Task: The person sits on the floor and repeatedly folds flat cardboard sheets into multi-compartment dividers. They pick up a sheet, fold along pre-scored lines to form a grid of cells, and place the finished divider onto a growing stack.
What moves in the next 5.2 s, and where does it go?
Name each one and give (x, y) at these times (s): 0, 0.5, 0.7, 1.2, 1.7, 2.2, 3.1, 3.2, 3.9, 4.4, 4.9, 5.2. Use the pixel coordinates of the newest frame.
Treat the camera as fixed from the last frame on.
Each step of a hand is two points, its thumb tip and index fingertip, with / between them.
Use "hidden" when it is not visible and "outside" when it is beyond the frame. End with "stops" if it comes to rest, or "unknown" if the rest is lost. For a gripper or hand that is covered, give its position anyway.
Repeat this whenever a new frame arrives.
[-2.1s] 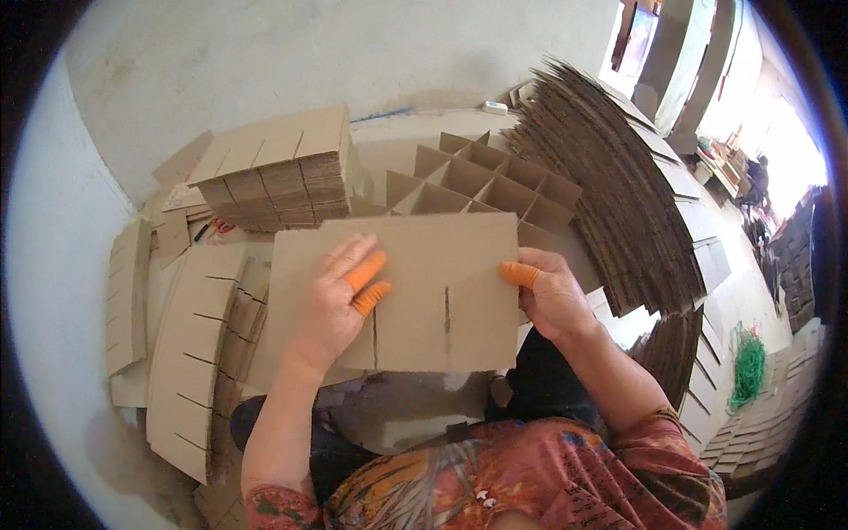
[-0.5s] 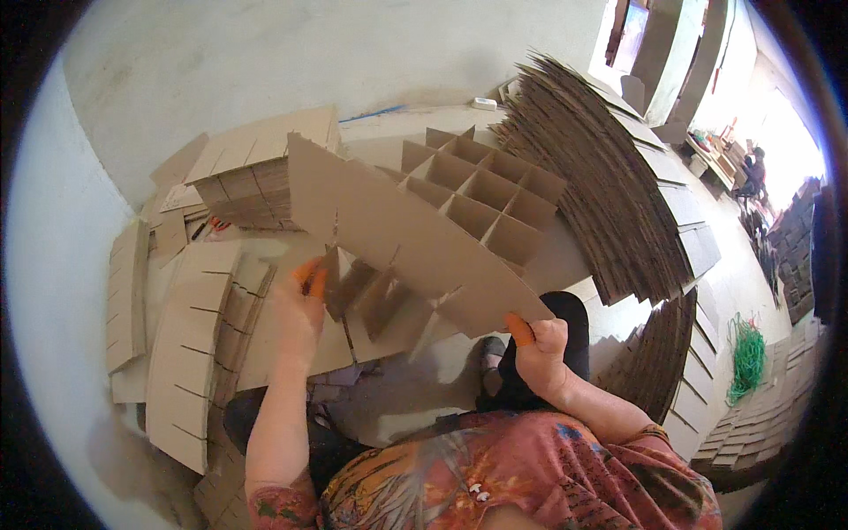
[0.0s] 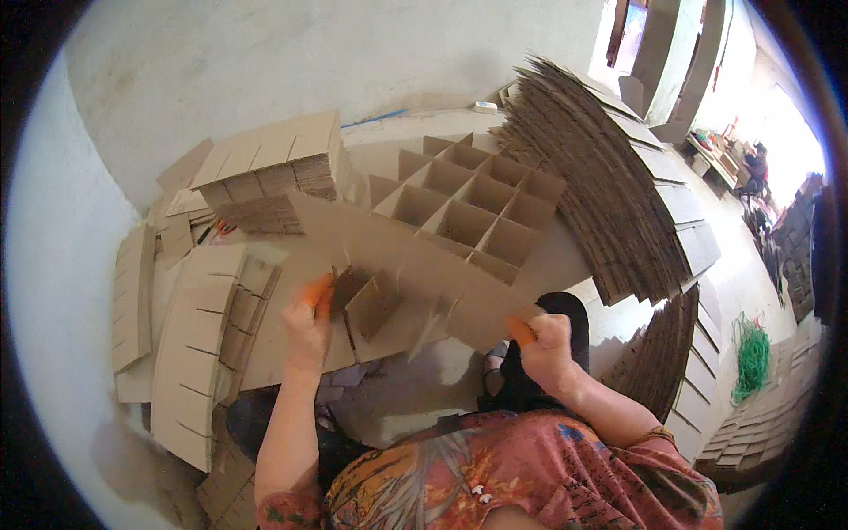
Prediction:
cardboard divider grid: (444, 225) (438, 236) (438, 236) (440, 246) (448, 239) (493, 247) (658, 162) (657, 156) (681, 179) stops
short slotted cardboard sheet: (413, 265) (392, 252) (392, 283) (403, 292) (403, 294) hidden hidden hidden hidden hidden hidden hidden
short slotted cardboard sheet: (268, 146) (268, 146) (268, 146) (268, 146) (268, 146) (268, 146) (268, 146) (268, 146) (267, 145) (364, 198) (408, 283) (402, 278)
left hand: (326, 292)/(327, 275) (309, 288)/(285, 267) (320, 301)/(294, 280) (341, 299)/(323, 275) (342, 297)/(338, 284) (453, 356)/(464, 325) (344, 285)/(335, 260) (316, 226)/(304, 197) (294, 147)/(295, 139) (356, 252)/(382, 239) (229, 310)/(216, 304) (213, 299)/(209, 302)
right hand: (508, 323)/(503, 313) (492, 305)/(487, 299) (483, 325)/(479, 318) (489, 334)/(479, 283) (511, 267)/(535, 222) (497, 294)/(488, 262) (659, 205)/(658, 173) (654, 205)/(657, 169) (466, 331)/(467, 319) (477, 297)/(457, 287) (473, 326)/(470, 320) (475, 325)/(469, 316)

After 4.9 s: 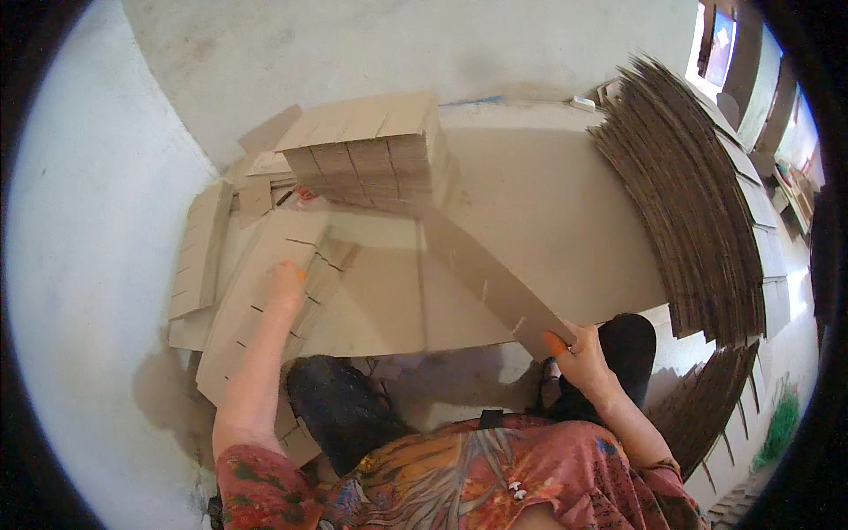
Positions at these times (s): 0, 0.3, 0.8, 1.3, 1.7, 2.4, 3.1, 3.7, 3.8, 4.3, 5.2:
short slotted cardboard sheet: (493, 281) (488, 274) (458, 202) (498, 211) (520, 239) (514, 269) (483, 239) (506, 259) (504, 257) (491, 254) (480, 259)
long slotted cardboard strip: (258, 305) (261, 304) (383, 381) (453, 373) (490, 375) (486, 395) (475, 405) (491, 393) (490, 391) (475, 387) (452, 375)
long slotted cardboard strip: hidden hidden (279, 274) (279, 274) (299, 303) (328, 341) (358, 361) (441, 380) (440, 378) (418, 368) (420, 357)
long slotted cardboard strip: hidden hidden hidden hidden hidden hidden (303, 287) (303, 287) (303, 287) (303, 287) (265, 295)
left hand: (301, 275)/(289, 268) (286, 263)/(282, 264) (423, 282)/(426, 265) (471, 297)/(486, 269) (492, 278)/(489, 267) (303, 296)/(288, 271) (397, 268)/(394, 270) (458, 286)/(453, 284) (463, 293)/(461, 293) (439, 279)/(436, 282) (309, 275)/(291, 271)
right hand: (548, 335)/(546, 328) (550, 335)/(546, 324) (539, 295)/(533, 286) (568, 289)/(566, 288) (582, 302)/(579, 295) (577, 327)/(577, 324) (565, 320)/(567, 328) (579, 325)/(578, 323) (580, 326)/(579, 325) (573, 316)/(573, 316) (519, 272)/(522, 224)

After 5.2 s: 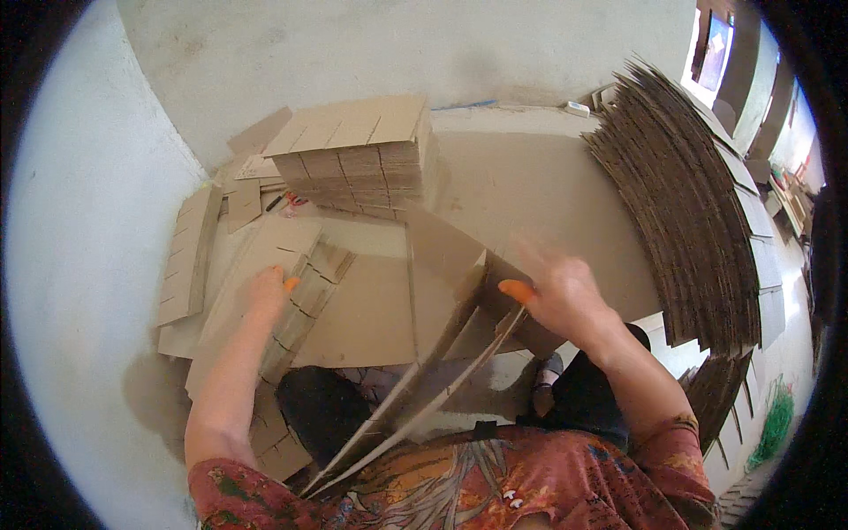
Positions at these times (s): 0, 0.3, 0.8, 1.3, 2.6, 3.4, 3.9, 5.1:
short slotted cardboard sheet: (470, 272) (473, 272) (479, 245) (534, 232) hidden hidden (586, 199) (586, 199)
long slotted cardboard strip: (444, 395) (444, 403) (460, 412) (494, 356) (524, 326) stops
long slotted cardboard strip: (411, 378) (418, 380) (431, 394) (481, 330) (532, 326) (532, 326) (532, 326) (523, 343)
long slotted cardboard strip: (252, 305) (256, 308) (351, 358) (441, 312) (458, 288) (414, 296) (422, 292) (464, 256)
short slotted cardboard sheet: (348, 125) (348, 125) (348, 125) (348, 125) (576, 162) (571, 226) (570, 255) (584, 267)
left hand: (295, 284)/(278, 281) (287, 270)/(272, 269) (400, 263)/(391, 272) (411, 188)/(393, 165) (457, 275)/(454, 252) (402, 280)/(404, 270) (396, 283)/(399, 271) (498, 295)/(493, 286)
right hand: (511, 284)/(514, 235) (516, 284)/(507, 260) (549, 289)/(537, 260) (566, 237)/(559, 228) (652, 242)/(647, 227) (638, 291)/(637, 278) (627, 306)/(624, 294) (622, 335)/(619, 291)

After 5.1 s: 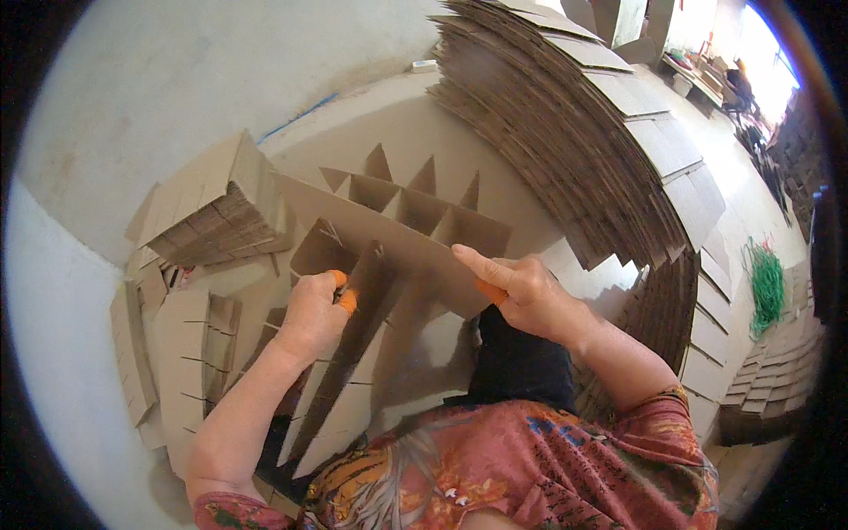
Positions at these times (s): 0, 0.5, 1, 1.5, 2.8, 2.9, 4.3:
long slotted cardboard strip: (331, 351) (273, 317) (273, 317) (273, 317) (273, 317) (273, 317) hidden
long slotted cardboard strip: (305, 272) (299, 296) (264, 289) (264, 289) (283, 303) (282, 303) hidden
short slotted cardboard sheet: (391, 245) (387, 247) (363, 232) (372, 183) stops
short slotted cardboard sheet: (192, 189) (192, 189) (192, 189) (183, 192) (336, 246) (335, 246) hidden
short slotted cardboard sheet: hidden hidden hidden hidden (188, 192) (188, 192) (314, 225)
left hand: (351, 295)/(345, 287) (295, 265)/(287, 262) (234, 208)/(218, 192) (201, 189)/(201, 183) (269, 248)/(267, 238) (271, 251)/(271, 239) (305, 304)/(301, 274)
right hand: (494, 292)/(459, 250) (498, 281)/(467, 243) (448, 250)/(420, 221) (430, 215)/(426, 175) (428, 270)/(416, 232) (428, 273)/(410, 233) (384, 206)/(369, 208)

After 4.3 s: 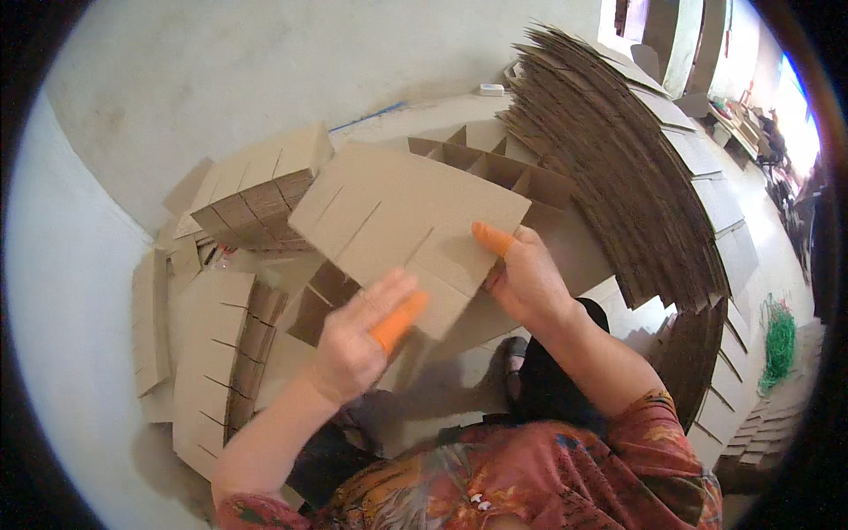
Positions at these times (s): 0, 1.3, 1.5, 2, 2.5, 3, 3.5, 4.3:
short slotted cardboard sheet: (404, 232) (411, 267) (410, 260) (412, 263) (423, 284) (396, 292) (407, 271) hidden
short slotted cardboard sheet: (258, 162) (258, 162) (258, 162) (258, 162) (258, 162) (245, 167) (243, 169) (325, 250)
cardboard divider grid: (457, 185) (429, 241) (433, 243) (432, 245) (436, 258) (425, 251) (413, 219) (413, 219)
left hand: (381, 310)/(388, 280) (299, 355)/(299, 350) (303, 354)/(303, 349) (302, 355)/(303, 349) (284, 340)/(284, 330) (286, 195)/(272, 161) (258, 174)/(258, 171) (258, 254)/(245, 235)
right hand: (483, 225)/(462, 224) (501, 286)/(496, 278) (501, 293)/(496, 285) (504, 297)/(498, 287) (495, 311)/(492, 305) (464, 307)/(461, 299) (480, 281)/(485, 259) (467, 284)/(454, 267)

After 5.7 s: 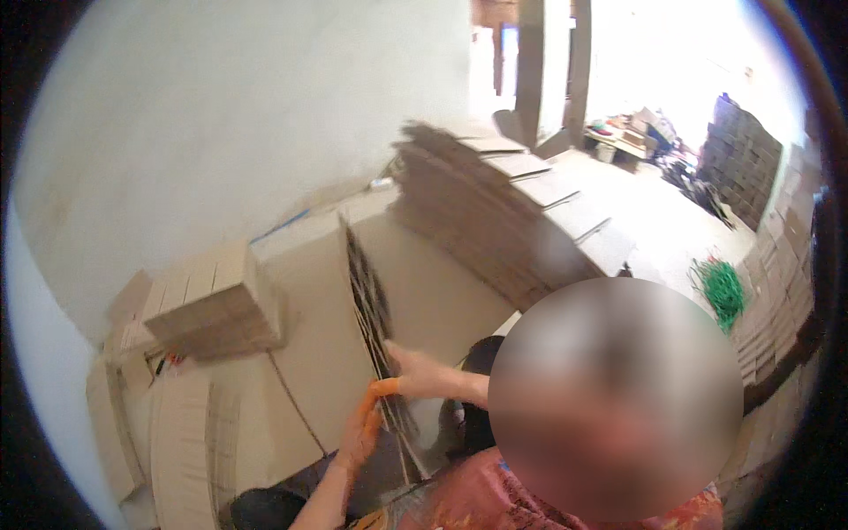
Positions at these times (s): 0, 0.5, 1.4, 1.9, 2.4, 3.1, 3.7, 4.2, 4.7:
cardboard divider grid: (378, 338) (388, 302) (534, 179) stops
short slotted cardboard sheet: (199, 278) (199, 278) (199, 278) (199, 278) (201, 271) (289, 326) (335, 379) (279, 340) (327, 366)
long slotted cardboard strip: (182, 450) (182, 450) (182, 450) (182, 450) (182, 450) (182, 450) (181, 466) (265, 479) (331, 431)
left hand: (368, 406)/(373, 383) (343, 402)/(333, 390) (348, 411)/(336, 398) (244, 320)/(226, 296) (221, 278)/(221, 273) (330, 384)/(337, 362) (202, 430)/(194, 432) (275, 395)/(273, 395) (345, 393)/(346, 392)
right hand: (382, 380)/(389, 351) (420, 356)/(401, 317) (545, 225)/(529, 208) (435, 379)/(422, 362) (411, 426)/(403, 423) (409, 383)/(394, 378) (413, 397)/(411, 391) (383, 377)/(376, 371) (397, 381)/(392, 373)

